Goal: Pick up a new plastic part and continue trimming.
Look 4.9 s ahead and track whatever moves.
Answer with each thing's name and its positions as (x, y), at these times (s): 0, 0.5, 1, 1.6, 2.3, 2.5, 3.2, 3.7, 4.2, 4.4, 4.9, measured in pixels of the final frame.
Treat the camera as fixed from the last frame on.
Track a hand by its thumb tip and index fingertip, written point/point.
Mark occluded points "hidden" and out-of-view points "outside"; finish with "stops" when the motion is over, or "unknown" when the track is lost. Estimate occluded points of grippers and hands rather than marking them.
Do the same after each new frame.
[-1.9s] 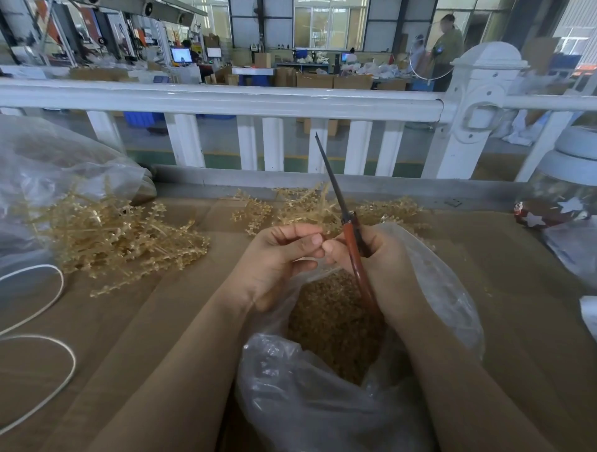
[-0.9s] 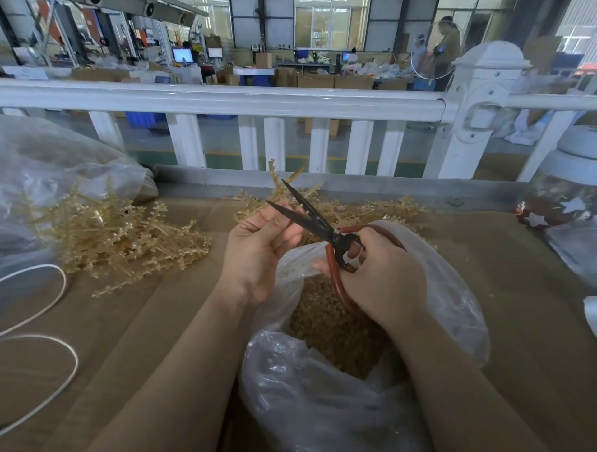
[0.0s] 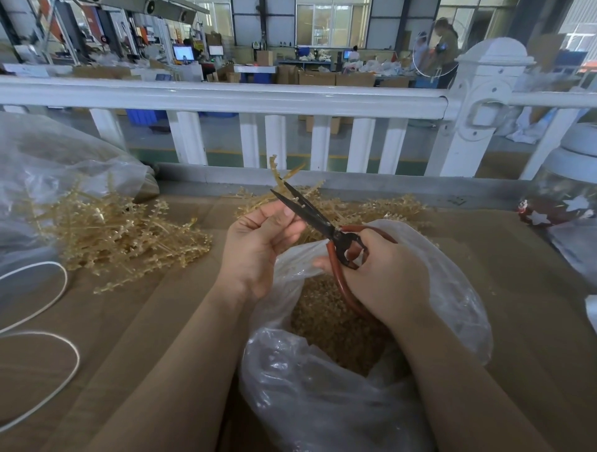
red-handled scissors: (337, 237) (337, 236) (340, 235) (341, 234) (354, 222) (357, 220) (367, 216) (363, 217) (342, 229) (344, 229) (340, 239)
gold plastic star sprig: (284, 188) (286, 189) (302, 197) (302, 198) (331, 236) (332, 236) (310, 248) (311, 249) (304, 236) stops
left hand: (291, 211)/(297, 205) (294, 212)/(298, 208) (304, 218)/(310, 214) (304, 216)/(309, 212) (334, 241)/(333, 234) (334, 241)/(334, 235) (286, 217)/(310, 227) (315, 225)/(315, 228) (306, 215)/(312, 220) stops
right hand: (315, 257)/(351, 261) (315, 256)/(349, 260) (315, 257)/(345, 254) (319, 254)/(353, 258) (333, 240)/(336, 238) (332, 241)/(335, 239) (344, 234)/(340, 243) (340, 234)/(338, 243) (315, 248)/(329, 247) (316, 252)/(340, 244) (318, 261)/(346, 252)

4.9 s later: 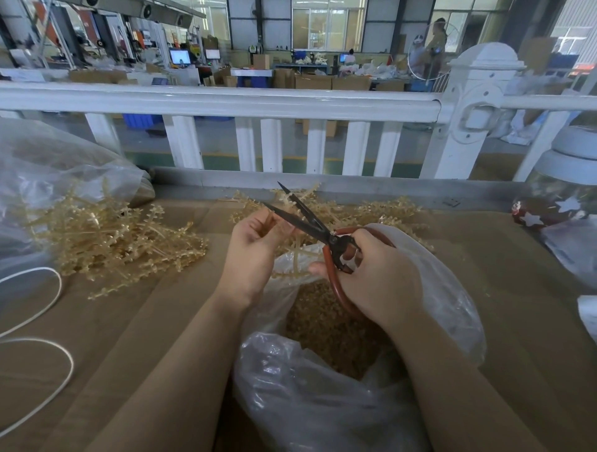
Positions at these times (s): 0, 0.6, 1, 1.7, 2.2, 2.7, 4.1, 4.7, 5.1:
red-handled scissors: (334, 242) (334, 242) (335, 240) (335, 241) (335, 240) (335, 241) (365, 219) stops
gold plastic star sprig: (297, 242) (296, 244) (298, 242) (298, 245) (298, 247) (302, 249) (321, 224) (324, 235) (327, 233)
left hand: (296, 220)/(304, 221) (297, 218)/(303, 222) (298, 221)/(304, 221) (293, 221)/(301, 216) (292, 222)/(303, 218) (299, 223)/(307, 220) (307, 225)/(293, 212) (325, 254)/(327, 250) (323, 264)/(327, 251)
right hand: (312, 264)/(341, 255) (310, 263)/(340, 260) (312, 260)/(342, 259) (312, 262)/(339, 260) (313, 261)/(335, 259) (311, 264)/(330, 259) (337, 237)/(335, 251) (333, 240)/(336, 241) (337, 242)/(337, 237)

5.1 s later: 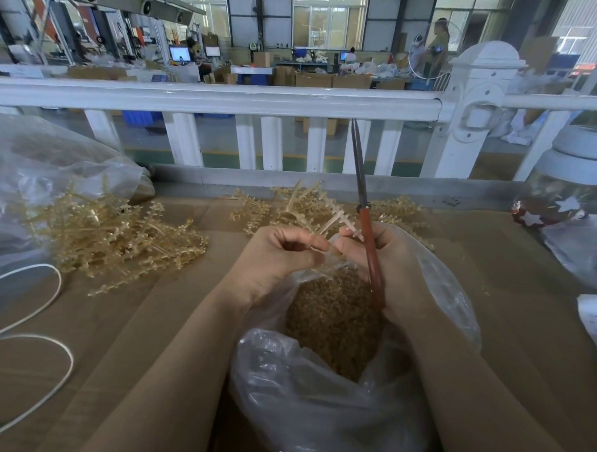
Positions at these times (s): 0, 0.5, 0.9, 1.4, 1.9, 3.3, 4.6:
red-handled scissors: (365, 214) (361, 214) (362, 212) (360, 214) (332, 245) (331, 251) (332, 251)
gold plastic star sprig: (327, 231) (326, 227) (314, 221) (281, 211) (248, 206) (254, 217) (259, 215)
left hand: (323, 262)/(328, 250) (332, 256)/(331, 248) (329, 242)/(327, 247) (310, 231)/(308, 232) (278, 221)/(272, 218) (284, 237)/(287, 226) (292, 244)/(293, 247)
right hand: (338, 240)/(338, 235) (332, 238)/(335, 234) (329, 246)/(336, 236) (333, 236)/(340, 236) (309, 265)/(328, 241) (312, 271)/(325, 249) (310, 272)/(324, 253)

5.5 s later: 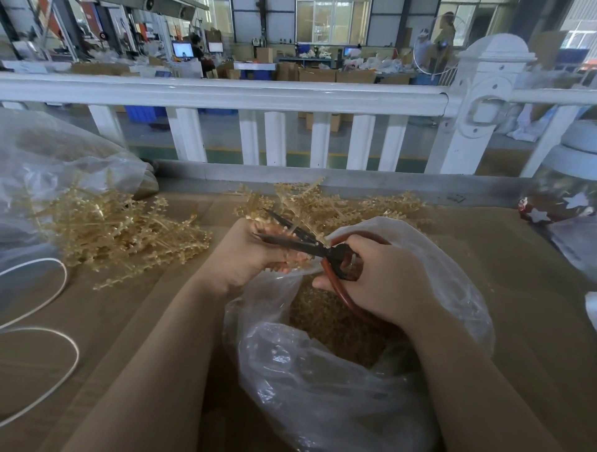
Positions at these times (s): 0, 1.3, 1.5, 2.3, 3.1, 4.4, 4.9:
red-handled scissors: (333, 253) (336, 245) (334, 245) (336, 244) (337, 241) stops
gold plastic star sprig: (280, 233) (288, 212) (287, 212) (265, 197) (288, 204) (296, 225) (296, 221)
left hand: (306, 257)/(309, 244) (296, 232)/(306, 232) (297, 233)/(304, 232) (268, 217)/(273, 223) (295, 228)/(300, 225) (298, 230)/(305, 227) (298, 223)/(300, 229)
right hand: (311, 277)/(331, 258) (315, 261)/(333, 242) (314, 264)/(331, 245) (315, 263)/(328, 242) (314, 259)/(340, 247) (315, 260)/(345, 249) (318, 255)/(344, 249)

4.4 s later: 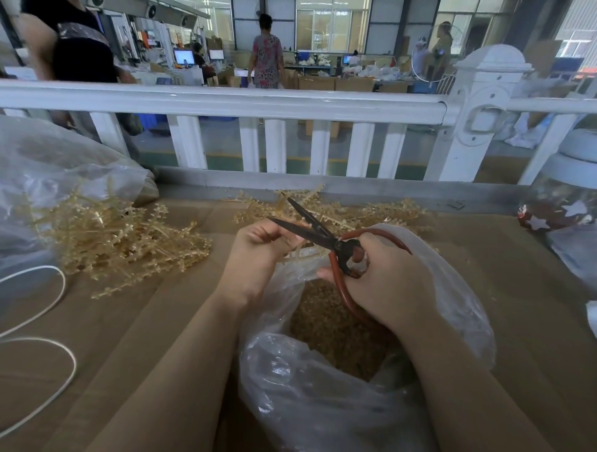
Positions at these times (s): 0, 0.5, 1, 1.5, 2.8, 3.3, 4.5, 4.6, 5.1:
red-handled scissors: (340, 247) (340, 245) (340, 246) (340, 246) (345, 245) (341, 247) (344, 242) (351, 235) (360, 225)
gold plastic star sprig: (297, 233) (297, 229) (299, 237) (294, 232) (287, 229) (297, 244) (303, 240) (302, 240) (320, 253)
left hand: (299, 237)/(306, 235) (299, 230)/(301, 236) (300, 233)/(307, 236) (302, 234)/(307, 239) (289, 223)/(289, 227) (298, 230)/(300, 235) (293, 227)/(298, 231) (290, 227)/(295, 230) (314, 234)/(314, 223)
right hand: (316, 268)/(346, 256) (319, 263)/(345, 257) (317, 266)/(343, 256) (316, 266)/(342, 258) (326, 262)/(347, 255) (325, 257)/(349, 262) (322, 260)/(351, 267) (328, 252)/(349, 259) (337, 245)/(336, 257)

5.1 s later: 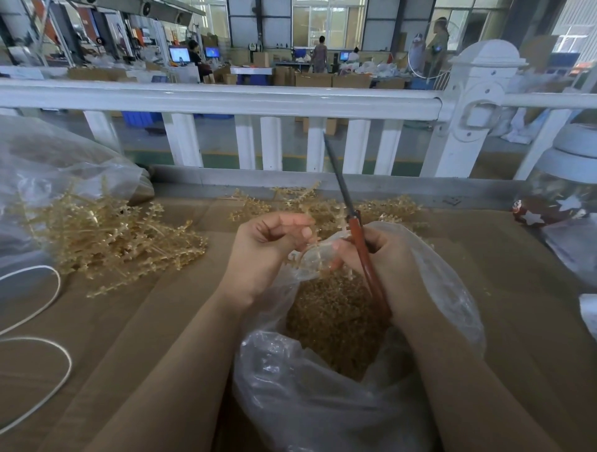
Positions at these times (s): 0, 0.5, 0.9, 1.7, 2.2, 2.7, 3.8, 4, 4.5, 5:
red-handled scissors: (354, 222) (390, 207) (387, 208) (340, 228) (331, 242) stops
gold plastic star sprig: (315, 250) (340, 222) (336, 223) (289, 200) (281, 196) (274, 197) (276, 197) (277, 198) stops
left hand: (309, 232)/(309, 221) (334, 252)/(332, 259) (318, 244)/(320, 245) (296, 225)/(299, 212) (289, 225)/(292, 212) (294, 224)/(293, 212) (296, 226)/(299, 217) (297, 226)/(301, 219) (295, 225)/(301, 225) (290, 227)/(298, 226)
right hand: (332, 243)/(331, 254) (360, 221)/(354, 236) (358, 222)/(350, 237) (319, 252)/(336, 246) (310, 263)/(338, 253) (314, 259)/(345, 253) (316, 255)/(344, 257) (315, 255)/(347, 258) (316, 254)/(347, 253) (314, 261)/(339, 251)

